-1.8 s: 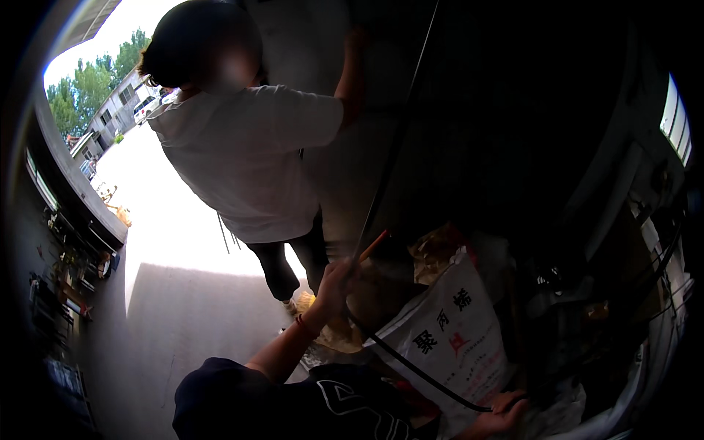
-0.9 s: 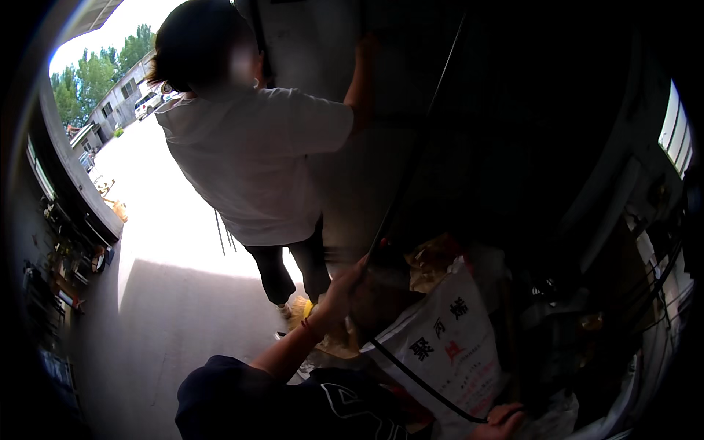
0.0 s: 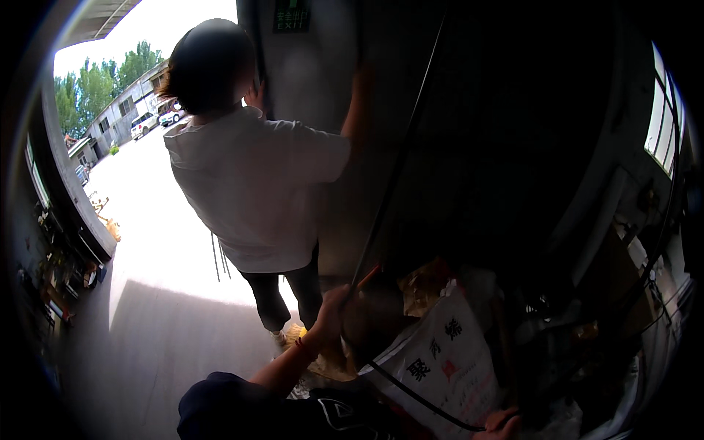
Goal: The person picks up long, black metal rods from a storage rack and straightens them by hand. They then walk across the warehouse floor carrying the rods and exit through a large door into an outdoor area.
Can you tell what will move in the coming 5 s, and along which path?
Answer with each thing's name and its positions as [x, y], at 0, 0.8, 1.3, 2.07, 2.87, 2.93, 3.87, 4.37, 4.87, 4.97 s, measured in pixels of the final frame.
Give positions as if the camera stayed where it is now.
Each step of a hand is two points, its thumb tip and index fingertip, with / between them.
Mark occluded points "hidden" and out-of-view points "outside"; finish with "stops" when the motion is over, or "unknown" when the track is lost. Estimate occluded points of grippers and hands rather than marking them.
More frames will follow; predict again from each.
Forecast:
U-shaped black metal rod: [409, 392] [404, 401] [400, 403] [397, 399] [393, 403] [389, 402] [391, 402] stops
left hand: [344, 287]/[351, 301] [357, 290]/[356, 305] [374, 307]/[374, 318] [365, 300]/[381, 310] [363, 308]/[376, 313] [365, 311]/[378, 315] [356, 315]/[367, 316] [358, 314]/[372, 317] [363, 314]/[364, 324] [362, 314]/[367, 323]
right hand: [520, 415]/[498, 429] [515, 409]/[498, 417] [498, 413]/[484, 416] [492, 422]/[475, 429] [494, 428]/[474, 433] [492, 431]/[474, 435] [494, 423]/[476, 425] [479, 424]/[491, 415] [492, 425]/[481, 422] [496, 424]/[482, 424]

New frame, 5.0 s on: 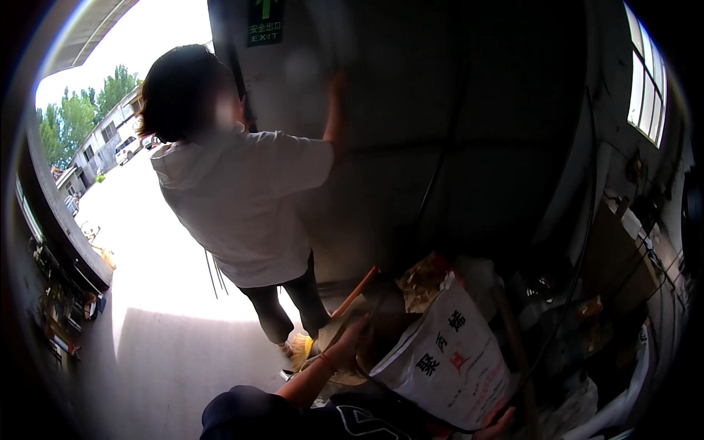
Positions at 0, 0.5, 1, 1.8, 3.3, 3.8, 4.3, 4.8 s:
U-shaped black metal rod: [409, 400] [414, 402] [414, 403] [394, 404] [393, 408] [401, 406] [402, 404] [407, 403]
left hand: [365, 317]/[371, 325] [356, 314]/[364, 322] [354, 307]/[356, 323] [330, 320]/[341, 322] [316, 331]/[323, 343] [329, 322]/[337, 332] [332, 320]/[338, 338] [339, 318]/[344, 332]
right hand: [512, 408]/[498, 409] [517, 410]/[504, 404] [511, 407]/[493, 412] [501, 397]/[494, 410] [496, 396]/[492, 395] [502, 400]/[499, 400] [501, 401]/[499, 398] [496, 403]/[502, 398]

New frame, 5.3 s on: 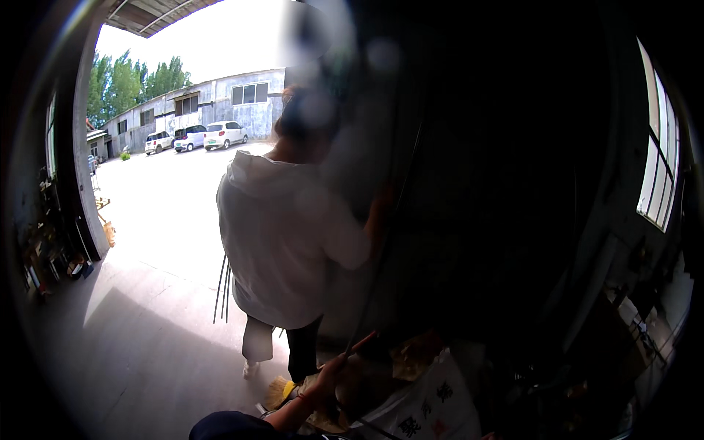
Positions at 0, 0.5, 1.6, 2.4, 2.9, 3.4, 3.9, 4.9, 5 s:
U-shaped black metal rod: [380, 431] [376, 435] outside outside outside outside outside outside outside
left hand: [341, 354]/[342, 371] [334, 359]/[337, 373] [306, 384]/[311, 400] [209, 409]/[218, 426] [185, 434]/outside outside outside outside outside
right hand: outside/[488, 439] [499, 433]/outside outside outside outside outside outside outside outside

